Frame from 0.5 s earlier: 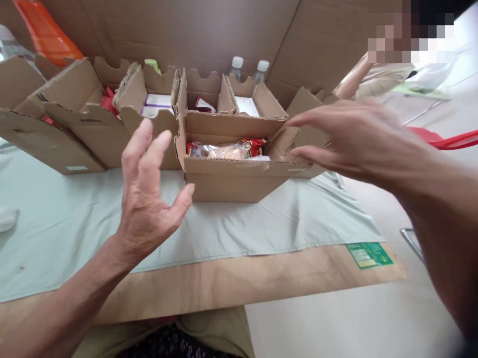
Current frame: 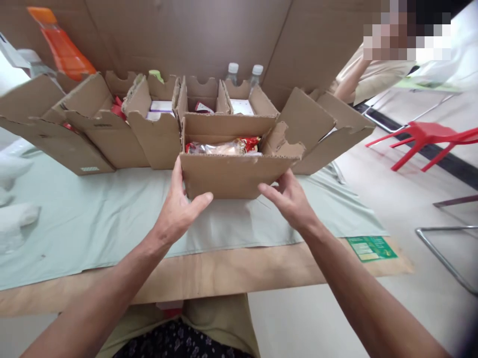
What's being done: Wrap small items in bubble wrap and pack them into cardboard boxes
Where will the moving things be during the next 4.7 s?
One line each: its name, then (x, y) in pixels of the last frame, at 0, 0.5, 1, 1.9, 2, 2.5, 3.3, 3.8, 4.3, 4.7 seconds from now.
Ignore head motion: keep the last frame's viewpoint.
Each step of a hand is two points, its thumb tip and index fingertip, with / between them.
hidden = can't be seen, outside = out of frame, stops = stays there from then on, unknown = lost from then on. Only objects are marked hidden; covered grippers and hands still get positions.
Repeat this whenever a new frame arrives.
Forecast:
cardboard box with red snack bag: (233, 159) (196, 68) (161, 142) (316, 196) (314, 190) (311, 173) (309, 162) (302, 143) (281, 122) (281, 122)
left hand: (210, 195)/(191, 152) (140, 167)/(85, 67) (117, 213)/(73, 150) (274, 237)/(267, 197) (285, 244)/(276, 197) (286, 224)/(284, 186) (272, 228)/(280, 187) (268, 229)/(281, 198) (267, 230)/(281, 221) (268, 230)/(279, 222)
right hand: (257, 185)/(264, 165) (267, 140)/(277, 97) (236, 211)/(247, 183) (303, 246)/(340, 220) (299, 239)/(332, 216) (295, 217)/(328, 200) (294, 209)/(324, 196) (296, 179)/(322, 165) (273, 181)/(276, 165) (276, 176)/(275, 163)

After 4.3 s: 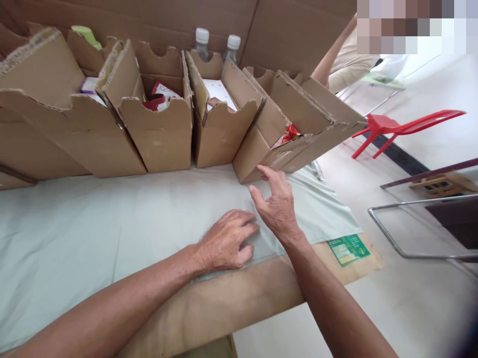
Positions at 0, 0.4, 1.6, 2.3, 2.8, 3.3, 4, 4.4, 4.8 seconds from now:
cardboard box with white carton: (220, 112) (220, 112) (284, 233) (118, 170) (93, 170) (125, 174) (95, 168) (92, 177) (92, 177)
left hand: (247, 246)/(262, 233) (248, 246)/(259, 233) (204, 258)/(192, 207) (87, 233)/(78, 215) (83, 238)/(82, 219) (87, 234)/(78, 215) (81, 240)/(61, 200) outside outside
right hand: (253, 186)/(255, 166) (255, 181)/(254, 165) (334, 309)/(364, 254) (216, 194)/(209, 160) (99, 165)/(142, 179) (223, 186)/(222, 166) unknown

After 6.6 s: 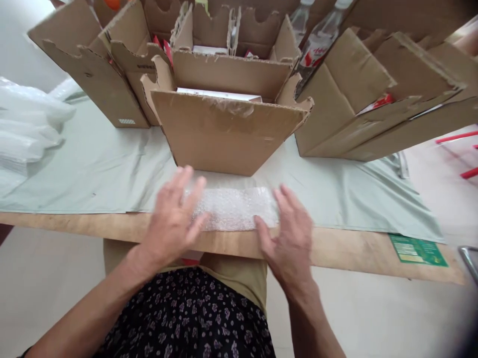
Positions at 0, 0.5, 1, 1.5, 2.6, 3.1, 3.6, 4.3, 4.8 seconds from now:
bubble wrap sheet: (233, 209) (221, 211) (223, 218) (226, 233) (207, 207) (214, 216) (217, 223) (211, 232) (227, 246)
left hand: (206, 211)/(204, 181) (175, 224)/(175, 200) (173, 212)/(179, 196) (213, 220)/(222, 202) (200, 242)/(203, 236) (197, 233)/(199, 235) (196, 229)/(199, 215) (210, 240)/(214, 229) (215, 247)/(228, 235)
right hand: (254, 215)/(267, 189) (270, 229)/(273, 212) (265, 231)/(269, 230) (231, 287)/(255, 257) (227, 234)/(217, 230) (226, 234)/(224, 225) (227, 235)/(223, 225) (226, 246)/(223, 233) (229, 261)/(225, 236)

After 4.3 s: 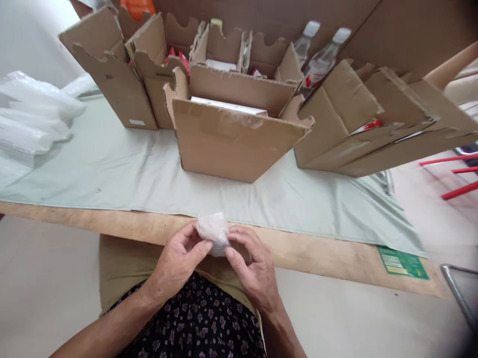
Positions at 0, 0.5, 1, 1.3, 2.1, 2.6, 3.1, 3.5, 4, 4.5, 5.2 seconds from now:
cardboard box with white carton: (232, 129) (232, 129) (232, 129) (234, 130) (238, 123) (236, 117) (245, 130) (220, 105) (264, 163) (374, 198) (365, 162)
bubble wrap sheet: (214, 233) (230, 247) (422, 46) (314, 106) (281, 120) stops
left hand: (214, 240)/(217, 230) (218, 248)/(232, 237) (205, 142)/(208, 86) (201, 145)/(210, 113) (204, 152)/(216, 129) (195, 149)/(169, 95) (211, 158)/(195, 124) (181, 163)/(157, 122) (211, 211)/(193, 173) (280, 170)/(286, 132) (298, 188)/(292, 164)
right hand: (229, 247)/(227, 234) (233, 261)/(230, 237) (413, 73)/(412, 49) (331, 102)/(334, 104) (263, 116)/(290, 117) (318, 97)/(320, 100) (276, 152)/(279, 145) (266, 147)/(275, 132) (299, 191)/(303, 176) (322, 265)/(377, 248) (315, 214)/(319, 210)

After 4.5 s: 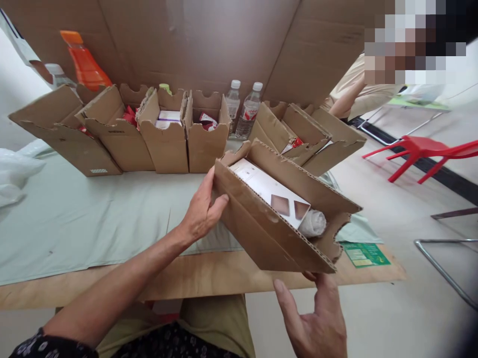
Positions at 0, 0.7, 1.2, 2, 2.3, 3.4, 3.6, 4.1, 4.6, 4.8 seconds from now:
cardboard box with white carton: (280, 211) (280, 178) (263, 160) (253, 142) (251, 139) (246, 130) stops
cardboard box with dark red pouch: (207, 131) (207, 131) (207, 131) (207, 131) (207, 131) (207, 131) (207, 131) (207, 131) (204, 135) (203, 147)
left hand: (225, 194)/(223, 163) (246, 207)/(240, 185) (238, 200)/(232, 183) (235, 208)/(234, 190) (234, 210)/(233, 192) (233, 212)/(233, 195) (234, 212)/(233, 195) (153, 238)/(163, 230) (157, 241)/(168, 233) (157, 241)/(167, 234)
right hand: (279, 277)/(312, 249) (270, 226)/(275, 221) (258, 201)/(266, 196) (235, 190)/(226, 181) (232, 187)/(224, 176) (256, 188)/(254, 183) (255, 191)/(253, 186) (216, 157)/(215, 136) (217, 137)/(215, 134) (219, 152)/(216, 153)

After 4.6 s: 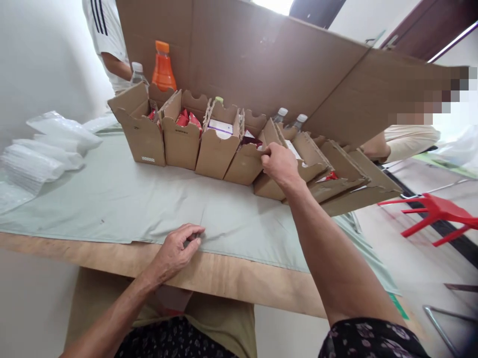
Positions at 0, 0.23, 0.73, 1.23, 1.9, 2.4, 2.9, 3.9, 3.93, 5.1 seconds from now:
cardboard box with dark red pouch: (250, 151) (252, 163) (293, 233) (287, 223) (269, 184) (250, 182) stops
bubble wrap sheet: (26, 174) (26, 174) (26, 174) (26, 174) (26, 174) (16, 170) (24, 156) (219, 295) (219, 292) (234, 255)
left hand: (198, 238)/(206, 233) (199, 238)/(205, 233) (203, 241)/(200, 222) (233, 242)/(223, 211) (204, 233)/(205, 208) (69, 196)/(64, 184) (67, 194)/(26, 164) (189, 260)/(188, 244) (188, 259)/(186, 241) (167, 231)/(165, 221)
right hand: (266, 157)/(262, 153) (270, 172)/(263, 172) (387, 267)/(396, 241) (295, 259)/(293, 251) (259, 225)/(263, 220) unknown

